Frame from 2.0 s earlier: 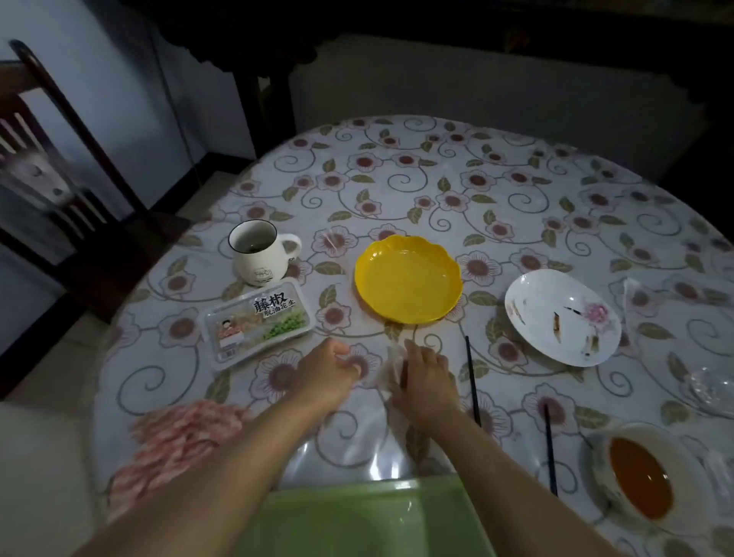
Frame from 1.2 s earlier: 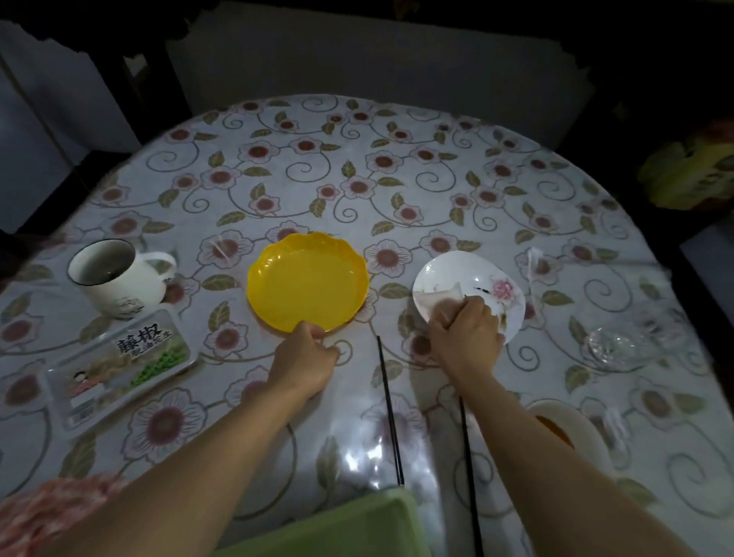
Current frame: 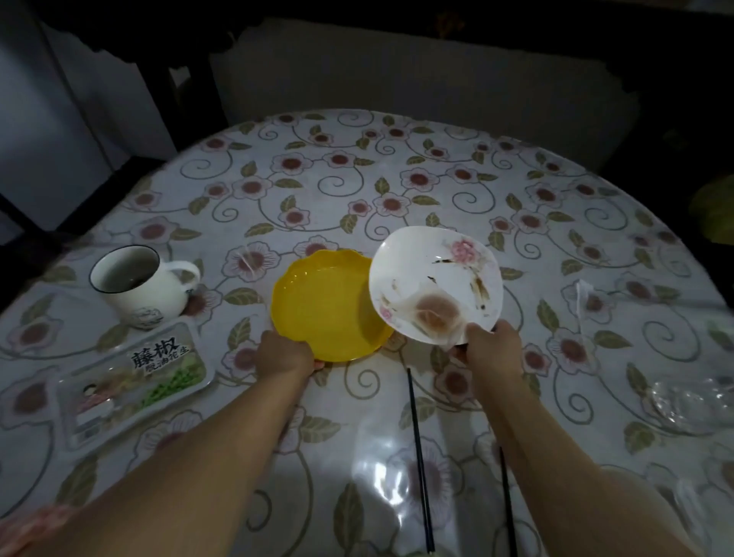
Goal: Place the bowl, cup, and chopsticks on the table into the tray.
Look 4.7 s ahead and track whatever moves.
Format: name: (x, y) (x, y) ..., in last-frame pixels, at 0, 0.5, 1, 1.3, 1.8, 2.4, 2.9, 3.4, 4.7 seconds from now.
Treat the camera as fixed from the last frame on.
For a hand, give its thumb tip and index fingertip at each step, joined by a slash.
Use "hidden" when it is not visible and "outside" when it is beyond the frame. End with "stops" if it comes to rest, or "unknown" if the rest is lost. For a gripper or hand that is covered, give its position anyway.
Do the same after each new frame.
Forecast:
yellow scalloped plate: (333, 306) (327, 314) (310, 340) (328, 396) (414, 468) (404, 488) outside outside outside
white floral plate: (436, 285) (350, 299) (315, 322) (330, 383) (420, 453) (410, 477) outside outside outside
stained tissue: (429, 315) (352, 323) (322, 354) (326, 436) (422, 518) (421, 556) outside outside outside
white bowl of orange soup: (645, 500) (645, 500) (645, 500) (645, 500) (611, 507) (596, 498) (507, 526) outside outside
left hand: (304, 341)/(292, 348) (272, 337)/(288, 343) (225, 382)/(232, 371) (223, 452)/(240, 430) (324, 516)/(328, 502) outside/(323, 540) outside outside outside
right hand: (467, 330)/(465, 323) (390, 325)/(386, 322) (373, 341)/(401, 338) (444, 425)/(464, 419) outside/(642, 484) (560, 549)/(625, 474) outside/(528, 501) outside outside

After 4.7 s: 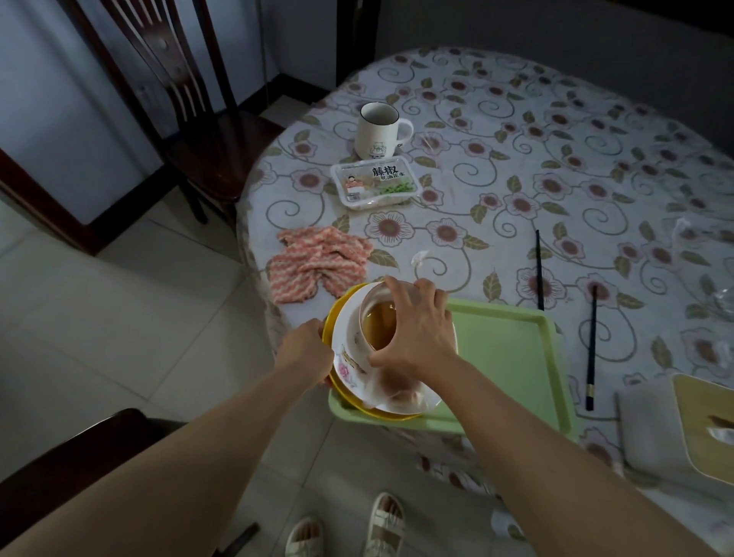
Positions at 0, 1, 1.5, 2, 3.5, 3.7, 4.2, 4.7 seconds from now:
clear drinking glass: (723, 301) (723, 301) (723, 301) (723, 301) outside outside (677, 276) (649, 264)
black chopstick: (592, 347) (592, 347) (592, 347) (592, 347) (592, 347) (592, 347) (600, 330) (544, 282)
left hand: (321, 341)/(331, 342) (333, 338)/(331, 320) (394, 293)/(377, 259) (526, 281)/(507, 250) (637, 291)/(624, 284) (634, 306)/(597, 295) (589, 304)/(576, 304) (543, 267)/(527, 265)
right hand: (369, 354)/(388, 276) (369, 354)/(413, 270) (435, 331)/(484, 263) (584, 318)/(634, 272) outside outside (678, 279)/(716, 242) (647, 269)/(679, 231)

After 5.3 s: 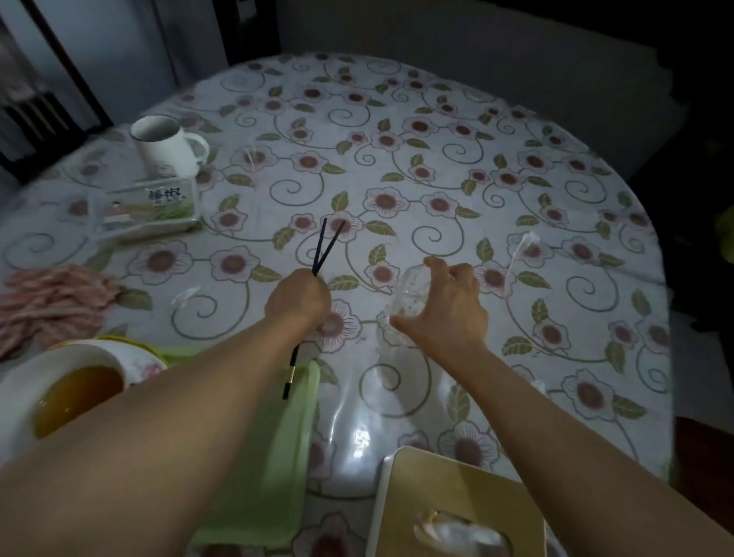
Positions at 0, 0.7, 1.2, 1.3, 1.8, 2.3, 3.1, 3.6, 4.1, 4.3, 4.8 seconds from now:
clear drinking glass: (412, 299) (266, 377) (258, 385) (257, 385) (268, 391) stops
black chopstick: (305, 310) (187, 376) (191, 390) (194, 388) (182, 350) (185, 288) (256, 396) (251, 409) (274, 399) stops
black chopstick: (307, 301) (177, 379) (182, 391) (185, 389) (172, 352) (177, 290) (248, 398) (246, 411) (269, 400) stops
left hand: (313, 277)/(313, 290) (159, 344)/(180, 356) (149, 362)/(167, 371) (150, 360)/(169, 369) (125, 315)/(141, 329) (103, 259)/(116, 260) (137, 320)/(159, 307) (131, 335)/(153, 336) (95, 292)/(71, 287) (90, 241)/(75, 241) (92, 177)/(86, 159)
right hand: (392, 315)/(430, 256) (230, 410)/(258, 328) (216, 413)/(249, 343) (211, 414)/(248, 342) (185, 367)/(230, 284) (89, 329)/(133, 291) (176, 438)/(164, 462) (183, 436)/(188, 440) (106, 337)/(149, 278) (102, 279)/(148, 223) (110, 170)/(149, 117)

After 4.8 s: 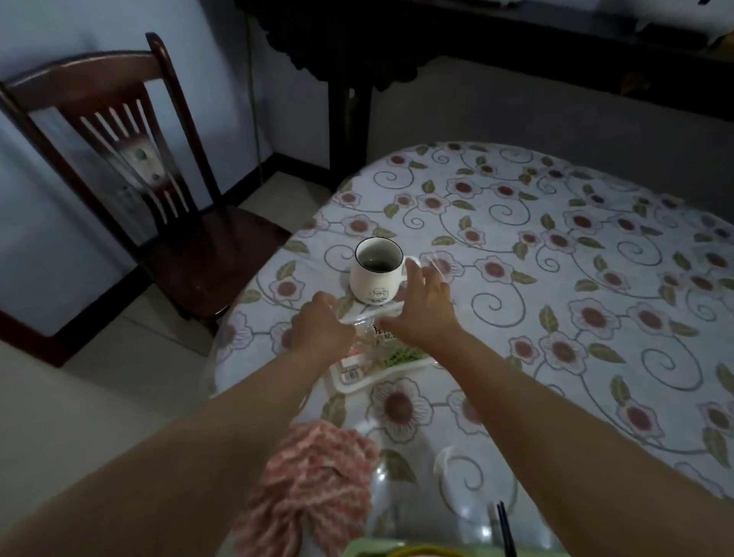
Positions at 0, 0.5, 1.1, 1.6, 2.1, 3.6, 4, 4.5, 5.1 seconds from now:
white mug with dark rim: (377, 271) (371, 268) (420, 265) (563, 305) (704, 365) outside outside outside outside
plastic snack box: (381, 350) (381, 347) (389, 348) (475, 355) (572, 336) (581, 335) stops
left hand: (353, 325)/(332, 297) (331, 330)/(328, 310) (332, 328)/(334, 327) (415, 332)/(413, 331) (526, 334)/(518, 337) outside/(546, 498) outside outside outside
right hand: (376, 319)/(408, 257) (352, 276)/(385, 236) (399, 271)/(441, 230) (537, 310)/(594, 272) (675, 364)/outside outside outside outside outside

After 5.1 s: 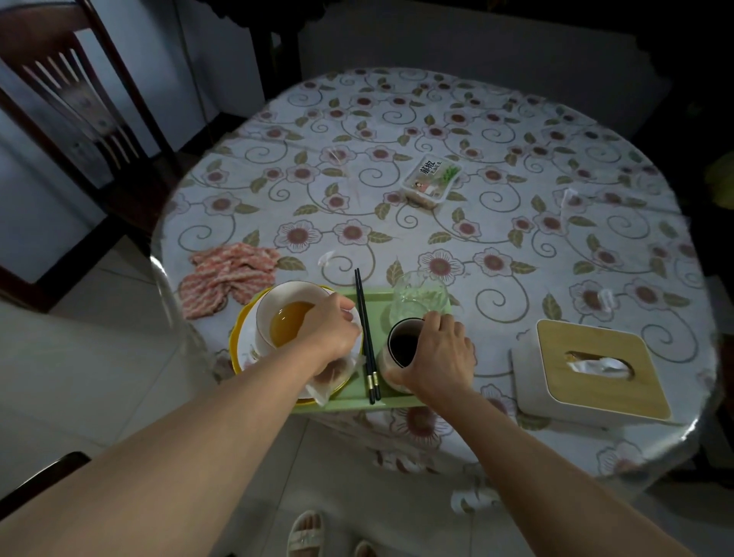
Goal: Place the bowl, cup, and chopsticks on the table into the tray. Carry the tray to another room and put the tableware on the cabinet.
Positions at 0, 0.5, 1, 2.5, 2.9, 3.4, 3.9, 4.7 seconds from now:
yellow scalloped plate: (294, 347) (294, 347) (294, 347) (297, 351) (299, 351) (291, 347) (211, 329) outside
white floral plate: (299, 343) (299, 343) (299, 343) (302, 347) (305, 347) (296, 342) (220, 324) outside
stained tissue: (330, 377) (330, 377) (330, 377) (330, 370) (334, 369) (328, 365) (267, 348) (50, 381)
white bowl of orange soup: (294, 318) (294, 318) (294, 318) (300, 319) (302, 319) (295, 310) (226, 284) outside
clear drinking glass: (419, 300) (419, 300) (419, 300) (421, 296) (422, 295) (420, 286) (386, 246) (212, 197)
black chopstick: (368, 335) (368, 335) (368, 335) (369, 338) (372, 338) (368, 331) (320, 308) (135, 305)
black chopstick: (364, 336) (364, 336) (364, 336) (364, 339) (367, 339) (363, 332) (314, 310) (128, 310)
white mug with dark rim: (407, 355) (411, 358) (411, 358) (416, 353) (417, 353) (415, 347) (379, 322) (222, 295)
green tray: (350, 349) (350, 349) (350, 349) (356, 351) (358, 350) (353, 346) (303, 327) (126, 333)
left hand: (354, 326)/(352, 307) (319, 330)/(311, 308) (266, 341)/(248, 315) (255, 309)/(240, 320) (264, 308)/(241, 322) (253, 300)/(222, 312) (155, 266)/(151, 297) outside
right hand: (380, 359)/(424, 318) (412, 337)/(451, 311) (460, 350)/(474, 337) (435, 330)/(435, 333) (434, 329)/(439, 332) (436, 320)/(438, 325) (396, 285)/(409, 282) (186, 187)/(246, 202)

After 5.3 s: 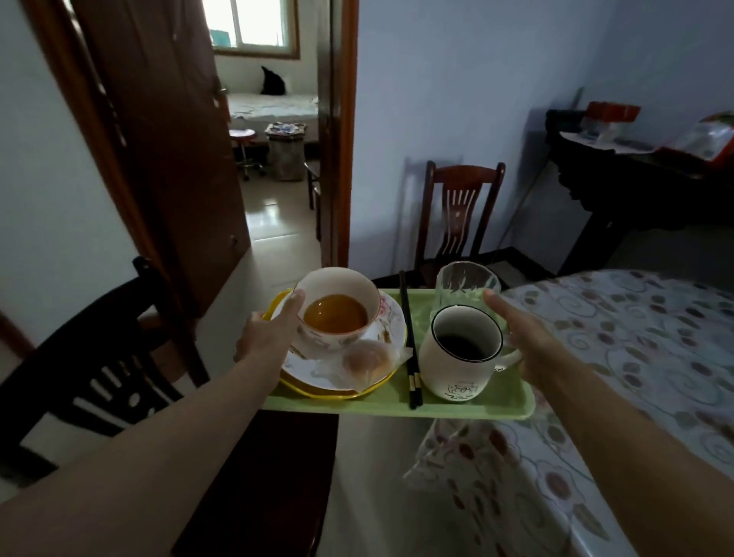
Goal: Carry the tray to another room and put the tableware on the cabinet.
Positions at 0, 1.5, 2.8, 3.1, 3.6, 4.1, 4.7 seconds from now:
yellow scalloped plate: (334, 343) outside hidden hidden hidden hidden hidden
white floral plate: (339, 339) outside hidden hidden hidden hidden hidden
stained tissue: (367, 362) outside hidden hidden hidden outside outside
white bowl of orange soup: (336, 308) outside hidden hidden hidden hidden hidden
clear drinking glass: (466, 287) outside outside outside outside outside outside
black chopstick: (412, 339) outside outside outside outside outside outside
black chopstick: (407, 340) outside outside outside outside outside outside
white mug with dark rim: (461, 353) outside outside outside outside outside outside
green tray: (396, 354) outside outside outside outside outside outside
left hand: (295, 286)/(269, 312) outside unknown
right hand: (482, 289)/(479, 303) outside outside outside outside outside outside

